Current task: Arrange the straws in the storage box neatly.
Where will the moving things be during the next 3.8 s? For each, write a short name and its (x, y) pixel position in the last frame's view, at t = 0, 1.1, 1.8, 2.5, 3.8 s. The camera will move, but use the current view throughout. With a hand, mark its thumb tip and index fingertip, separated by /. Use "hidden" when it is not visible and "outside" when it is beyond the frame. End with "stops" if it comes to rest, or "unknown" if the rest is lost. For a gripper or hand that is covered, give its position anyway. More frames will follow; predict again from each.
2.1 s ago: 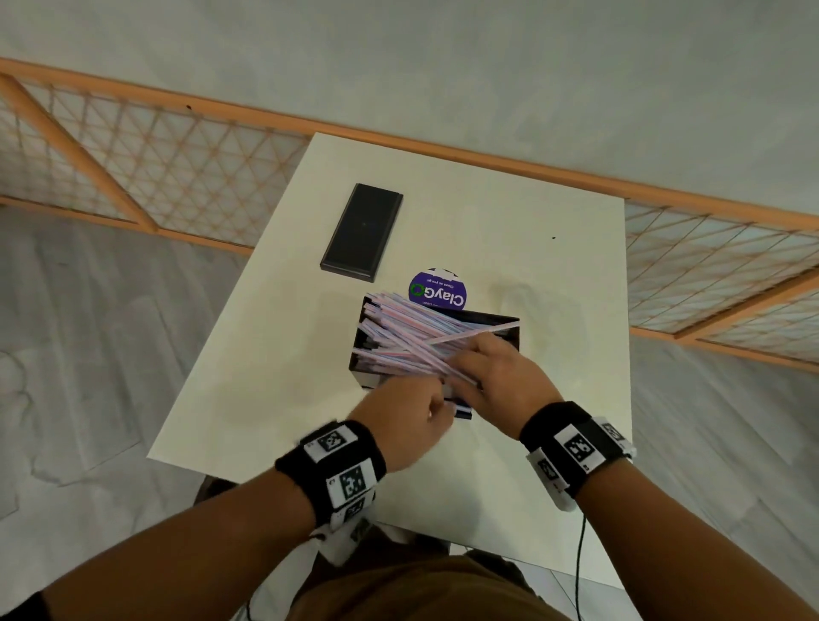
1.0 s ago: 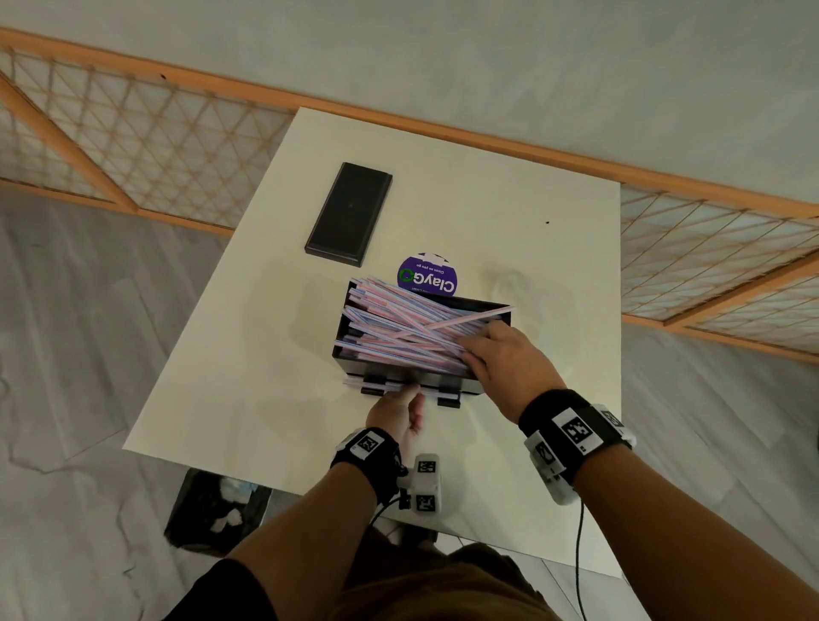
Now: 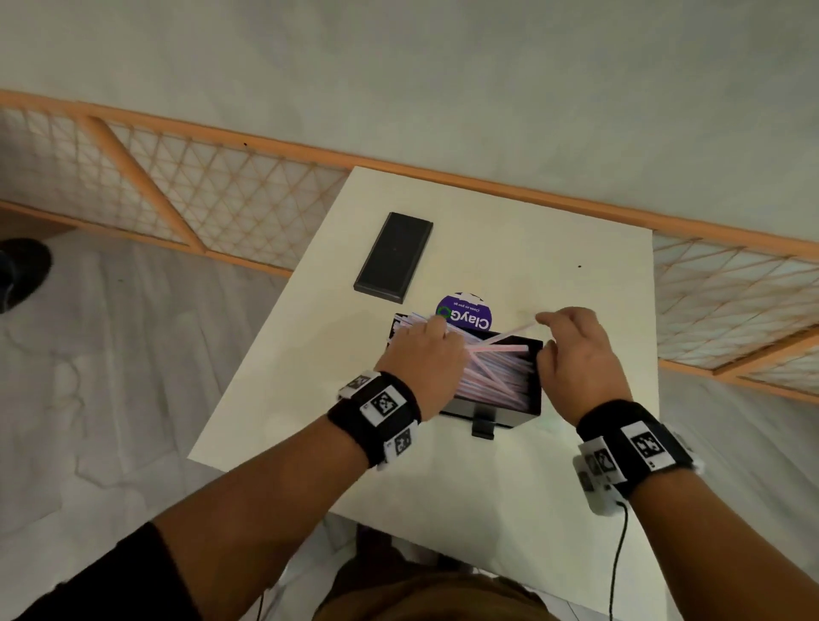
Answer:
bunch of pastel straws: (476, 368) (469, 368) (463, 368) (460, 363) (460, 371)
left hand: (453, 354)/(449, 353) (452, 353)/(442, 326) (457, 343)/(447, 320) (449, 337)/(436, 323) (446, 386)/(438, 353)
right hand: (552, 348)/(542, 320) (502, 383)/(504, 372) (470, 392)/(478, 365) (477, 375)/(474, 349) (481, 394)/(483, 370)

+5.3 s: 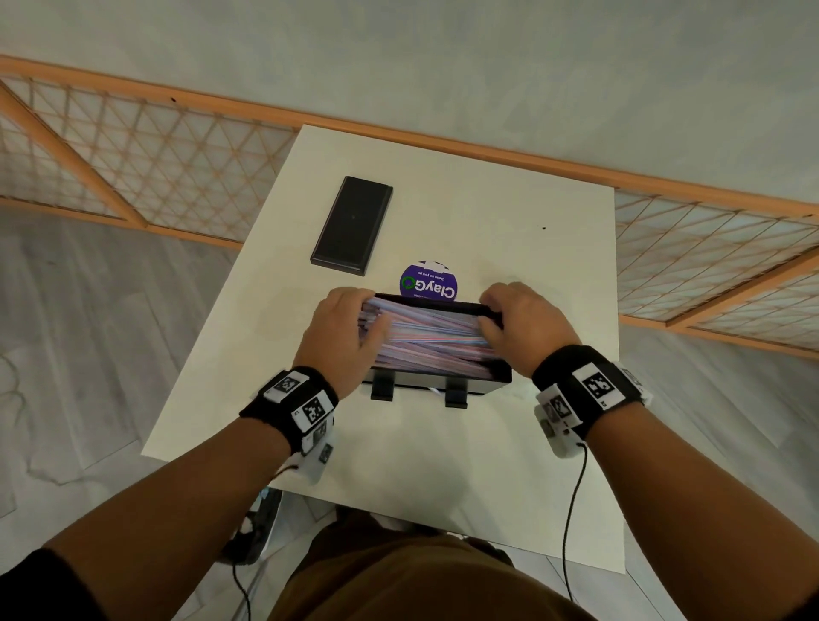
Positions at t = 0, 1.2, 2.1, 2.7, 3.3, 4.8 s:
left hand: (387, 317)/(376, 298) (441, 340)/(390, 311) (424, 329)/(377, 310) (422, 315)/(399, 299) (418, 370)/(413, 322) (401, 366)/(402, 332)
right hand: (480, 319)/(482, 307) (447, 367)/(465, 331) (483, 328)/(477, 318) (475, 328)/(470, 322) (441, 377)/(450, 357) (427, 387)/(430, 350)

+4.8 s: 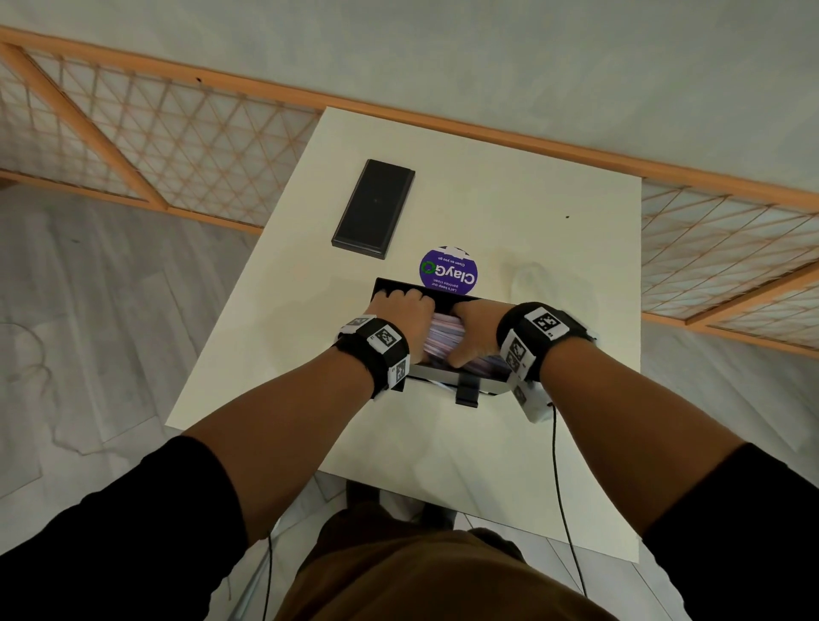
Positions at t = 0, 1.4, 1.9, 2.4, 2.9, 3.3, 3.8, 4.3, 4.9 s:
single pale straw: hidden (435, 387) (435, 387) (435, 387) (435, 387) (435, 387) (435, 387) (427, 383) (452, 409)
left hand: (421, 348)/(423, 313) (428, 350)/(425, 308) (418, 334)/(418, 302) (406, 337)/(398, 325) (402, 325)/(404, 322) (418, 325)/(410, 327) (444, 402)/(437, 423) (447, 397)/(451, 406) (427, 435)/(416, 450)
right hand: (448, 368)/(450, 332) (453, 370)/(454, 330) (479, 335)/(470, 319) (463, 353)/(465, 330) (461, 333)/(457, 317) (464, 337)/(464, 338) (523, 329)/(540, 335) stops

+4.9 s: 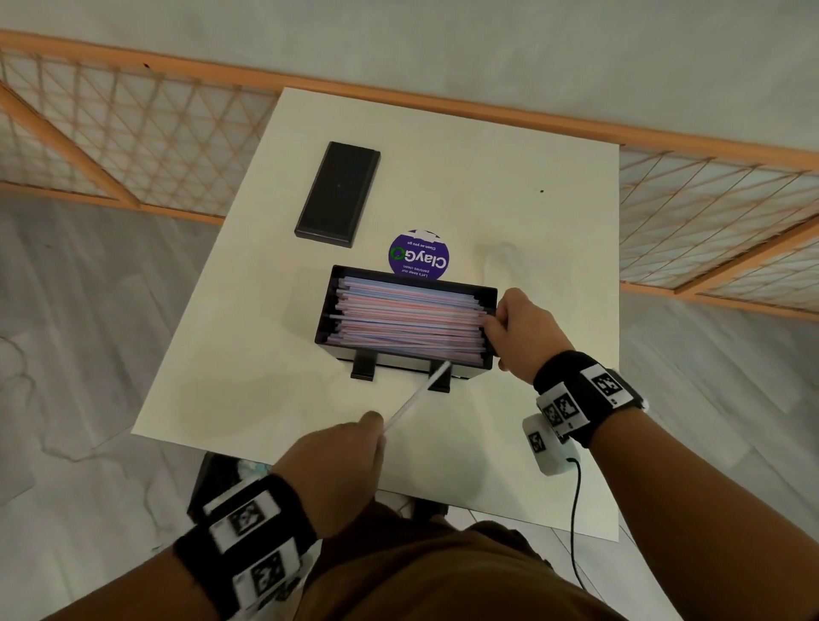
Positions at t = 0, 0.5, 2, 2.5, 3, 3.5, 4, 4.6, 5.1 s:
bunch of pastel straws: (409, 319) (431, 322) (409, 316) stops
single pale straw: (407, 405) (428, 307) hidden hidden hidden hidden hidden hidden hidden
left hand: (386, 432)/(377, 447) (405, 313)/(399, 303) (467, 388)/(469, 392) (436, 384)/(436, 408) (409, 398)/(408, 408) (387, 394)/(389, 402) (381, 387)/(380, 396) (404, 310)/(380, 297) (393, 301)/(353, 288)
right hand: (488, 314)/(502, 322) (484, 319)/(500, 335) (485, 324)/(502, 336) (470, 399)/(461, 389) (454, 383)/(453, 382) (465, 370)/(467, 371) (467, 371)/(470, 372) (474, 316)/(470, 310) (436, 318)/(446, 307)

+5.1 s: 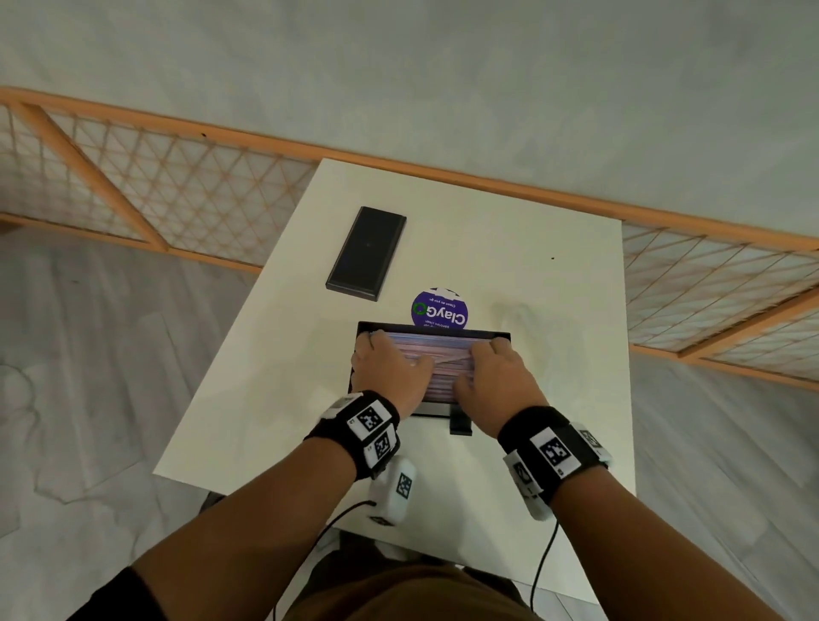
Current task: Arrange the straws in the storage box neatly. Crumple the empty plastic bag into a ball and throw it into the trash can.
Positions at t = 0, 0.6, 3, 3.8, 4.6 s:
clear plastic bag: (540, 339) (540, 339) (540, 339) hidden (317, 375)
right hand: (464, 374)/(472, 363) (460, 369)/(455, 354) unknown

